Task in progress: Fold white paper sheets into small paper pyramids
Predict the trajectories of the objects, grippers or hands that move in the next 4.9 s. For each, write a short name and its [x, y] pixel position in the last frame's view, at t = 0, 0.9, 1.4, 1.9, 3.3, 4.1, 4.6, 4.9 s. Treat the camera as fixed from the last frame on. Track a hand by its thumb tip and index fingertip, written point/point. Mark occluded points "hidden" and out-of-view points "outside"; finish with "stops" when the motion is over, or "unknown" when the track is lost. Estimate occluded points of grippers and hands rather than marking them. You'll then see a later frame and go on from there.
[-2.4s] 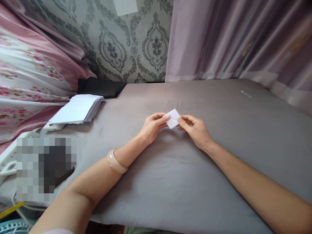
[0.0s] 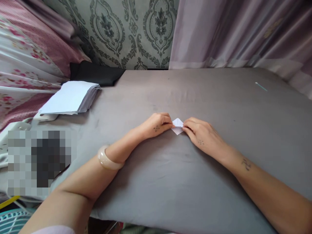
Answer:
left hand: [176, 126]/[173, 131] [174, 122]/[172, 126] [173, 123]/[169, 126] [173, 123]/[170, 126] [167, 127]/[169, 129] [165, 127]/[167, 129] [173, 125]/[169, 126] [172, 124]/[169, 126]
right hand: [184, 128]/[182, 132] [183, 124]/[187, 129] [186, 122]/[194, 131] [187, 125]/[194, 131] [184, 131]/[171, 126] [184, 133]/[171, 126] [186, 131]/[174, 126] [185, 132]/[175, 127]

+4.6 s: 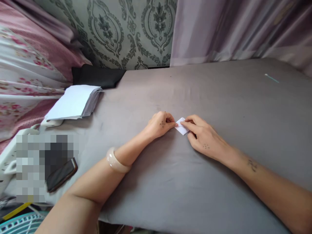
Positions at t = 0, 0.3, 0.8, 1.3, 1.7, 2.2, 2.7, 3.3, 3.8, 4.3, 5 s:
small folded white paper: [182, 126] [181, 127] [181, 127] [182, 127] [188, 120] [177, 127] [177, 129] [187, 115] [185, 118] [182, 121] [181, 121]
left hand: [178, 125]/[174, 126] [177, 124]/[174, 126] [177, 124]/[173, 127] [177, 125]/[178, 123] [183, 112]/[181, 113] [184, 116]/[178, 119] [186, 118]/[181, 119] [186, 119]/[183, 117] [181, 120]/[181, 120] [179, 125]/[179, 127] [175, 121]/[173, 123]
right hand: [192, 131]/[179, 126] [191, 132]/[180, 127] [183, 123]/[184, 129] [184, 125]/[181, 120] [190, 118]/[192, 113] [184, 127]/[186, 122] [181, 129]/[181, 127] [187, 121]/[187, 117] [191, 119]/[187, 120] [188, 126]/[184, 127] [189, 121]/[190, 126]

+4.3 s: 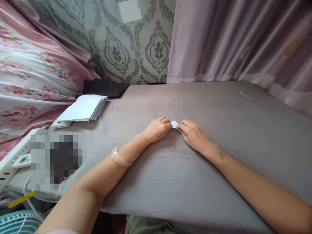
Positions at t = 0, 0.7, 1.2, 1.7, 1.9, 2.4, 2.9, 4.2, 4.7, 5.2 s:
small folded white paper: [175, 124] [174, 125] [174, 124] [174, 125] [174, 125] [177, 125] [172, 124] [175, 121] [185, 124] [182, 118]
left hand: [172, 127]/[172, 130] [169, 124]/[167, 127] [169, 125]/[164, 129] [168, 125]/[168, 125] [168, 124]/[175, 124] [169, 127]/[177, 129] [160, 131]/[167, 130] [174, 120]/[172, 116] [184, 125]/[181, 121] [182, 120]/[181, 122]
right hand: [179, 128]/[176, 130] [180, 125]/[181, 129] [179, 125]/[184, 130] unknown

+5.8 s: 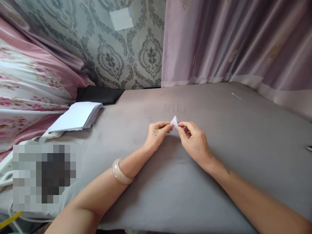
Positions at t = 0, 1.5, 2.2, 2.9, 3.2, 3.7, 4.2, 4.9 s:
small folded white paper: [175, 123] [177, 126] [179, 130] [177, 124] [177, 126] [180, 136] [174, 137] [173, 137]
left hand: [175, 125]/[175, 125] [178, 130]/[174, 128] [181, 130]/[178, 124] [176, 127]/[175, 126] [177, 127]/[176, 128] [180, 137]/[178, 135] [173, 135]/[170, 135] [170, 141]/[172, 140]
right hand: [179, 128]/[177, 125] [178, 128]/[178, 129] [179, 127]/[177, 129] [184, 118]/[182, 123] [181, 123]/[178, 125] [179, 131]/[179, 137] [173, 132]/[173, 133] [178, 142]/[173, 141]

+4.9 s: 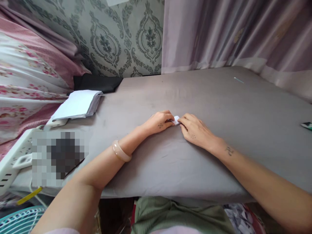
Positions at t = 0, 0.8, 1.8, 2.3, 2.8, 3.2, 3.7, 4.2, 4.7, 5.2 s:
left hand: [174, 124]/[175, 123] [175, 122]/[176, 124] [176, 119]/[173, 123] [175, 118]/[171, 123] [174, 120]/[172, 123] [173, 121]/[171, 124] [172, 120]/[177, 121] [172, 122]/[176, 124] [171, 121]/[176, 124] [168, 119]/[177, 121]
right hand: [182, 124]/[177, 124] [180, 124]/[179, 125] [178, 121]/[182, 124] [178, 121]/[183, 123] [179, 121]/[182, 122] [178, 122]/[182, 122] [176, 123]/[183, 119] [190, 126]/[180, 120] [193, 127]/[180, 124] [180, 116]/[183, 121]

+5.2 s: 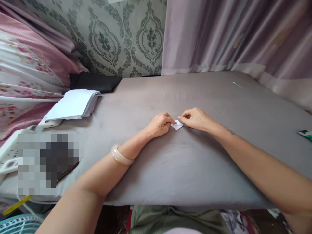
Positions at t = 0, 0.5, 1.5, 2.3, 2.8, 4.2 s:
small folded white paper: [177, 124] [177, 126] [178, 119] [175, 123] [180, 114] [174, 119]
left hand: [167, 122]/[177, 124] [175, 127]/[174, 123] [179, 114]/[176, 112] [181, 118]/[176, 122] [181, 116]/[178, 116] [173, 120]/[173, 122]
right hand: [180, 119]/[183, 124] [178, 123]/[179, 124] [178, 119]/[178, 121] [177, 121]/[177, 122] [182, 114]/[182, 115] [178, 119]/[176, 123]

